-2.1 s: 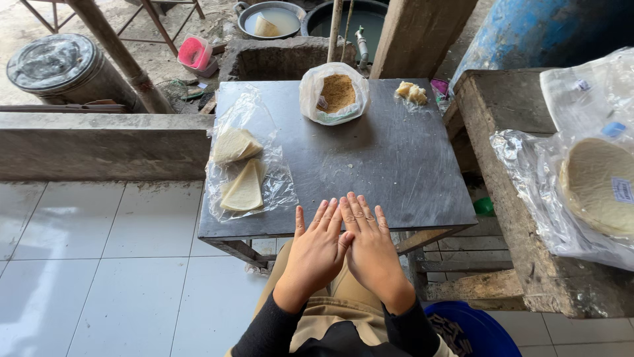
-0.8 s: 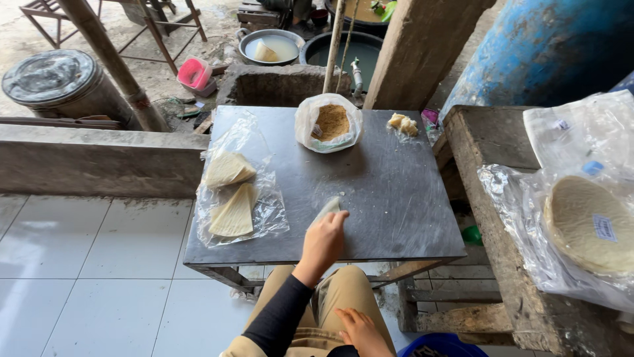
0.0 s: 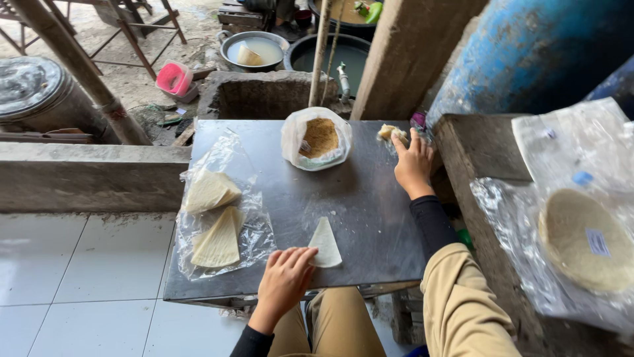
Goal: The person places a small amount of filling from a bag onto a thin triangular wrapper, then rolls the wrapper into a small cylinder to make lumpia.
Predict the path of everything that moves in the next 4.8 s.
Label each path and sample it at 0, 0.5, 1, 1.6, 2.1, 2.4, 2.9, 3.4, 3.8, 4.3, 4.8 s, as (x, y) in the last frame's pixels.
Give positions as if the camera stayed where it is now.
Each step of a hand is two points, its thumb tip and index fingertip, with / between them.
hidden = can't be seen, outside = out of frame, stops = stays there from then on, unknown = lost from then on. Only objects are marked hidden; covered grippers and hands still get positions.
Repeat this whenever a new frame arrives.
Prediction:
small white scoop: (305, 147) (305, 147) (305, 147) (305, 147) (305, 147) (305, 147) (305, 147) (316, 141) (325, 136) stops
left hand: (312, 267)/(313, 248) (312, 265)/(314, 246) (311, 266)/(318, 249) (314, 271)/(321, 256) stops
right hand: (404, 155)/(394, 136) (389, 141)/(385, 137) (375, 186)/(357, 184) (347, 241)/(328, 219) (344, 240)/(327, 218) (338, 236)/(325, 217) (346, 211)/(340, 199) (317, 145)/(321, 121) (327, 137)/(328, 118) (335, 141)/(328, 122) (334, 118)/(330, 108)

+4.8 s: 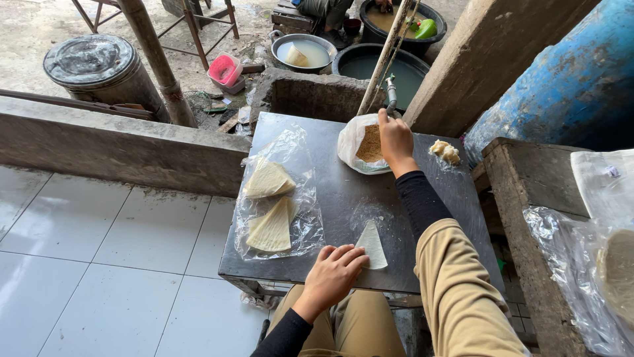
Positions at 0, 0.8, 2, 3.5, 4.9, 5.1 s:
small white scoop: (376, 143) (375, 137) (372, 259) (364, 156) stops
left hand: (358, 270)/(364, 257) (358, 270)/(365, 256) (353, 259)/(345, 240) (362, 254)/(364, 240) (364, 254)/(367, 243) (369, 264)/(367, 241)
right hand: (386, 123)/(384, 113) (381, 136)/(393, 122) (376, 251)/(366, 238) (389, 245)/(400, 232) (367, 268)/(379, 239) (370, 255)/(375, 232)

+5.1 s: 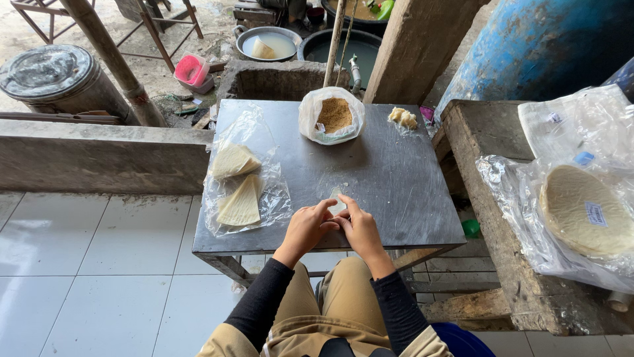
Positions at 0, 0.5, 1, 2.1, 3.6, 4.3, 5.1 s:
left hand: (336, 224)/(333, 204) (333, 211)/(328, 189) (329, 209)/(324, 196) (334, 208)/(332, 190) (333, 199)/(329, 188) (292, 187)/(275, 170) (193, 191)/(190, 204)
right hand: (337, 217)/(340, 194) (336, 212)/(338, 184) (339, 212)/(350, 191) (340, 210)/(344, 190) (340, 199)/(346, 183) (439, 176)/(460, 169) (456, 189)/(468, 192)

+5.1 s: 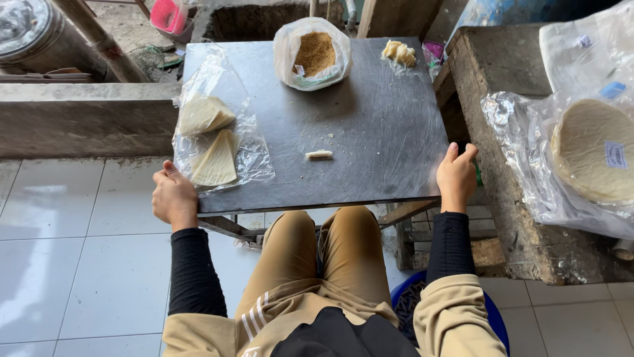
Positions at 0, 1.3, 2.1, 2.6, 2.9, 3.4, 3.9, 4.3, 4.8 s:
thin triangular lumpia wrapper: (318, 155) (318, 155) (318, 155) (318, 155) (312, 168) (314, 163) (372, 141) stops
small metal table: (312, 119) (308, 132) stops
left hand: (166, 162)/(169, 176) (172, 179)/(167, 186) (171, 165)/(161, 174) (213, 170)/(190, 156) (309, 176)/(305, 153) (290, 164)/(283, 145) (229, 194)/(219, 171) (234, 192)/(226, 169) (228, 175)/(222, 163)
right hand: (454, 145)/(468, 148) (454, 163)/(470, 164) (457, 164)/(476, 166) (354, 179)/(364, 157) (324, 166)/(325, 148) (320, 168)/(323, 144) (381, 144)/(386, 124) (370, 145)/(380, 126) (369, 163)/(381, 144)

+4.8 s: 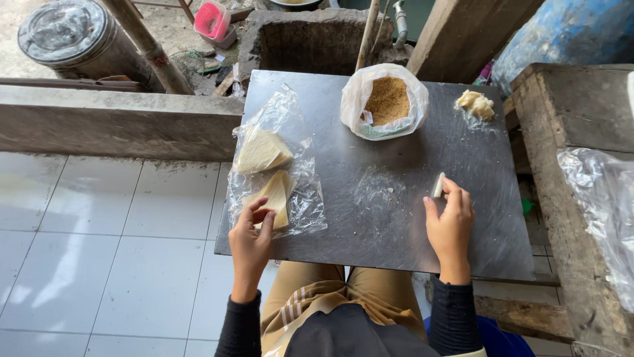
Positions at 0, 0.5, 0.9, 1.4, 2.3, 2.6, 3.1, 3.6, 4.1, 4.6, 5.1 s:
thin triangular lumpia wrapper: (271, 201) (373, 208) (375, 215) stops
small white scoop: (368, 117) (368, 117) (368, 117) (368, 117) (368, 117) (358, 115) (367, 106) (367, 104) (367, 102) (372, 101) (390, 173)
left hand: (272, 213)/(265, 199) (382, 232)/(393, 219) (372, 239)/(379, 225) (367, 241)/(372, 227) (368, 242)/(371, 227) (370, 243)/(372, 229) (369, 242)/(371, 230) (369, 243)/(372, 231) (370, 243)/(372, 231) (367, 242)/(370, 229) (357, 243)/(346, 219)
right hand: (426, 199)/(443, 178) (422, 205)/(435, 186) (396, 207)/(375, 188) (381, 208)/(374, 185) (383, 194)/(382, 191) (376, 116)/(362, 95) (367, 101)/(360, 80) (377, 89)/(370, 72) (374, 93)/(368, 81) (379, 101)/(386, 82) (402, 173)/(408, 152)

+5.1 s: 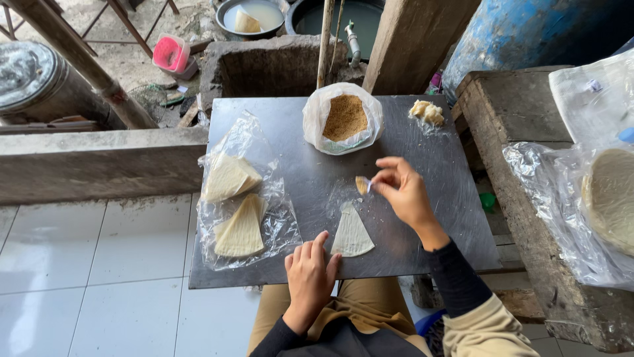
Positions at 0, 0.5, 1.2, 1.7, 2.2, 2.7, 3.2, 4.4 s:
thin triangular lumpia wrapper: (351, 233) (351, 233) (351, 233) (354, 233) (356, 230) (353, 228) (350, 224) (352, 219)
small white scoop: (364, 184) (346, 230) (362, 213) (337, 127) stops
left hand: (338, 255)/(325, 232) (334, 252)/(325, 229) (342, 247)/(332, 226) (348, 239)/(343, 219) (348, 240)/(344, 221) (349, 240)/(344, 220) (346, 259)/(349, 230) (345, 239)/(345, 214)
right hand: (375, 185)/(378, 164) (358, 231)/(342, 218) (372, 209)/(360, 197) (346, 132)/(354, 112) (378, 239)/(384, 221) (364, 243)/(366, 225) (355, 243)/(358, 220) (356, 234)/(355, 203)

